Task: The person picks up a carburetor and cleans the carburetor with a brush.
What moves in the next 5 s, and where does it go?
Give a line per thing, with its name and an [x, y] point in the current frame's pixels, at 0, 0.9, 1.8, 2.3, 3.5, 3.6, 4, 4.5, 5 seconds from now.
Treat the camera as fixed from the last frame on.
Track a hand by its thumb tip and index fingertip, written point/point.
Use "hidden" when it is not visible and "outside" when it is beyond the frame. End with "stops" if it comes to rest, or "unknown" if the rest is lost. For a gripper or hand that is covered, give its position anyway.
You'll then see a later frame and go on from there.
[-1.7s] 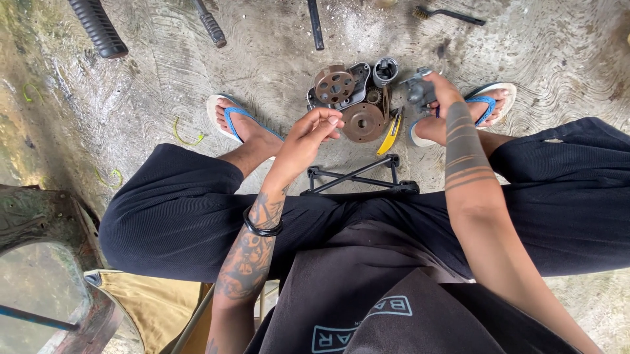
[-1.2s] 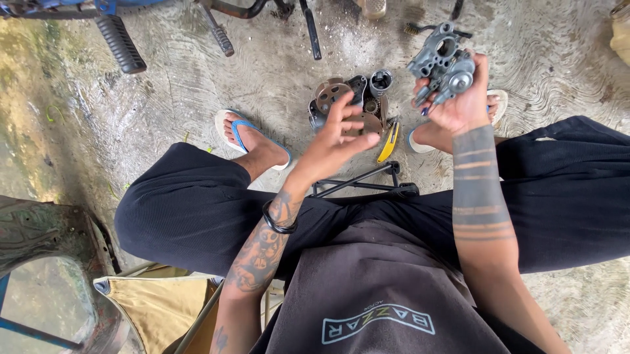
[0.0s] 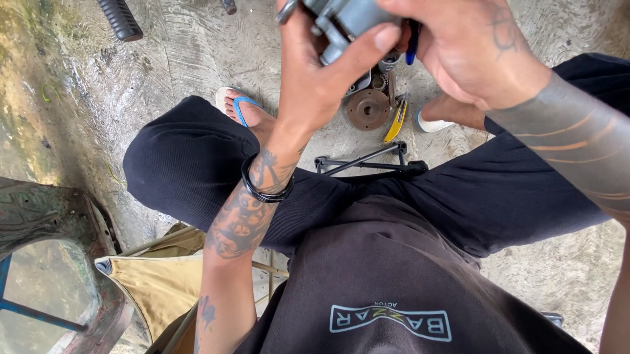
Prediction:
grey metal carburetor: [346, 20] [335, 21] [349, 22] outside [338, 48] [339, 45] [341, 39] [344, 46] [355, 52]
clear-handled toothbrush: [412, 41] outside [372, 16] outside [403, 3] [406, 7] outside [410, 67] [429, 12]
left hand: [389, 32]/outside [295, 25]/outside [340, 36]/outside [373, 55]/outside [302, 55]/[354, 20] [300, 52]/[352, 16] [299, 48]/[344, 20] [302, 52]/[353, 29] [312, 54]/[348, 50]
right hand: outside outside [352, 88]/outside [408, 42]/outside outside/[438, 45] outside/[455, 42] outside [427, 54]/[446, 36] [436, 7]/[451, 5]

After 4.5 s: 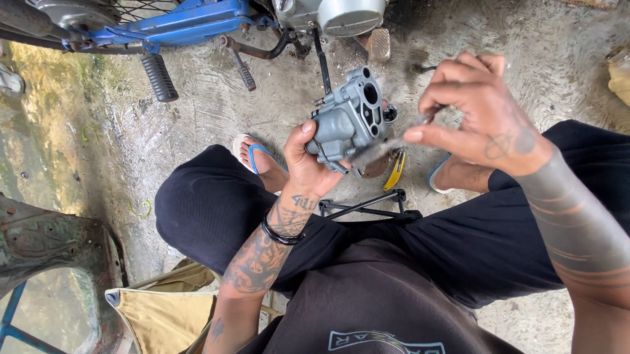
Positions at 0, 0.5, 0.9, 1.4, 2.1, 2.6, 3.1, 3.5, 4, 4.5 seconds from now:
grey metal carburetor: [346, 119] [357, 122] [361, 124] [354, 124] [346, 124] [346, 123] [343, 121] [344, 123] [354, 134] [355, 134]
clear-handled toothbrush: [402, 139] [417, 95] [404, 108] [421, 79] [417, 112] [420, 114] [420, 107] [419, 113] [416, 122] [408, 122]
left hand: [311, 124]/[355, 106] [321, 123]/[350, 120] [326, 123]/[346, 118] [317, 113]/[350, 113] [308, 112]/[334, 108] [308, 114]/[336, 101] [308, 112]/[332, 102] [310, 114]/[331, 110] [319, 119]/[341, 115] [322, 118]/[341, 118]
right hand: [414, 130]/[431, 115] [422, 94]/[436, 91] [416, 106]/[431, 97] [427, 94]/[447, 79] [423, 123]/[449, 90] [422, 120]/[461, 83] [417, 112]/[465, 78] [417, 122]/[458, 85] [423, 130]/[451, 95] [417, 127]/[441, 95]

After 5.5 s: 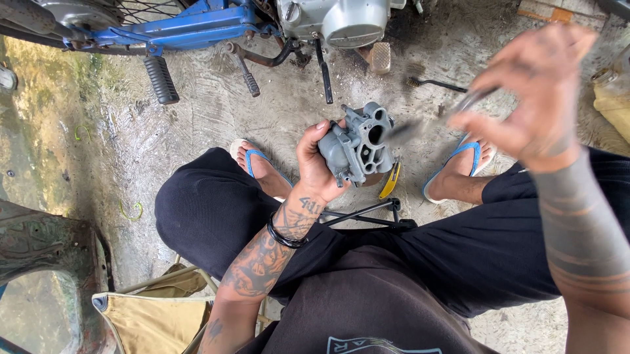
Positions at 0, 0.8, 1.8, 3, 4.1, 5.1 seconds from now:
clear-handled toothbrush: [438, 116] [435, 121] [417, 152] [430, 135] [418, 131] [436, 96]
right hand: [440, 135]/[468, 100] [433, 132]/[459, 105] [418, 159]/[442, 129] [414, 152]/[458, 115] [411, 141]/[454, 104] [424, 111]/[467, 88]

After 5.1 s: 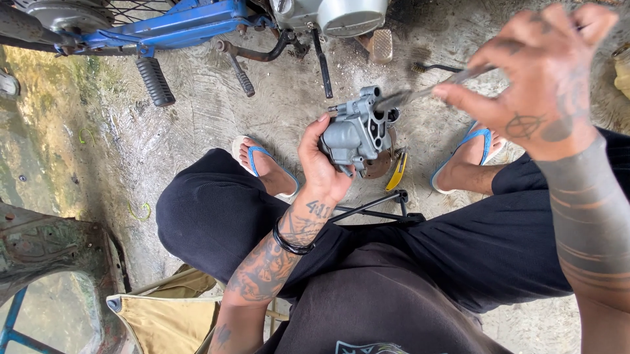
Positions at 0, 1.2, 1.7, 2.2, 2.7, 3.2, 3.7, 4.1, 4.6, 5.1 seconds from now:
grey metal carburetor: [357, 131] [341, 129] [343, 131] [338, 128] [337, 128] [345, 132] [345, 133] [344, 133] [360, 148] [356, 147]
clear-handled toothbrush: [435, 87] [406, 113] [413, 112] [405, 116] [422, 104] [385, 125] [381, 131] [404, 124] [433, 118] [420, 123]
left hand: [324, 117]/[335, 118] [316, 129]/[322, 112] [322, 134]/[321, 112] [319, 133]/[314, 112] [317, 134]/[312, 111] [329, 137]/[321, 113] [328, 139]/[319, 114] [326, 137]/[321, 113] [344, 157]/[339, 120] [345, 155]/[335, 120]
right hand: [423, 103]/[469, 77] [405, 119]/[439, 94] [417, 118]/[443, 103] [410, 126]/[434, 109] [419, 115]/[449, 100] [389, 132]/[410, 115] [393, 138]/[409, 123] [413, 134]/[425, 122] [446, 113]/[457, 114] [437, 120]/[452, 116]

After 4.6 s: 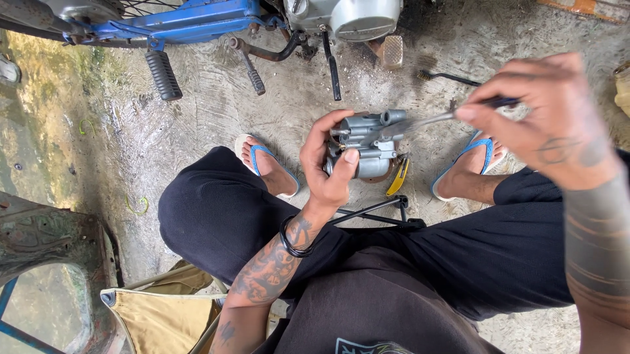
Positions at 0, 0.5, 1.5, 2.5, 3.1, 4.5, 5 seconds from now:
clear-handled toothbrush: [441, 116] [428, 120] [440, 112] [426, 117] [431, 120] [468, 112] [462, 109]
left hand: [352, 151]/[348, 114] [353, 148]/[344, 114] [358, 148]/[345, 114] [363, 153]/[351, 117] [359, 141]/[352, 110] [368, 156]/[359, 118] [367, 153]/[356, 116]
right hand: [455, 112]/[466, 113] [445, 119]/[460, 115] [451, 112]/[471, 110] [443, 113]/[451, 118] [433, 119]/[457, 106] [476, 106]/[495, 94] [466, 106]/[487, 94]

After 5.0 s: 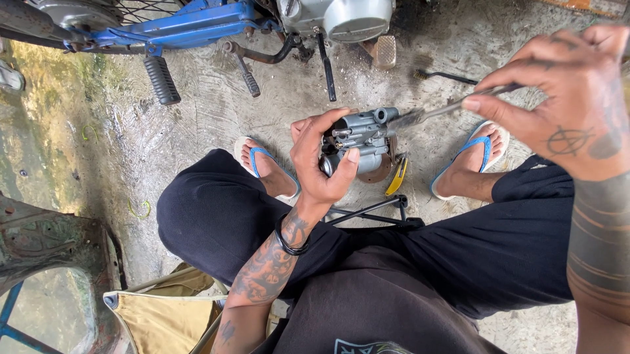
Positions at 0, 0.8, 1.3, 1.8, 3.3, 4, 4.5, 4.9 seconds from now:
grey metal carburetor: [358, 142] [351, 131] [355, 134] [351, 132] [371, 146] [369, 151] [373, 153] [374, 149]
clear-handled toothbrush: [451, 106] [415, 105] [390, 103] [389, 113] [468, 96] [453, 117] [450, 124] [467, 101]
left hand: [357, 152]/[346, 115] [339, 134]/[334, 104] [344, 136]/[339, 106] [331, 130]/[332, 104] [379, 160]/[369, 125] [384, 165]/[378, 131] [385, 168]/[378, 135] [385, 165]/[376, 137]
right hand: [454, 103]/[475, 91] [431, 105]/[443, 105] [416, 113]/[414, 129] [410, 117]/[422, 128] [470, 98]/[496, 95] [456, 108]/[492, 106] [458, 114]/[488, 111] [471, 100]/[499, 87]

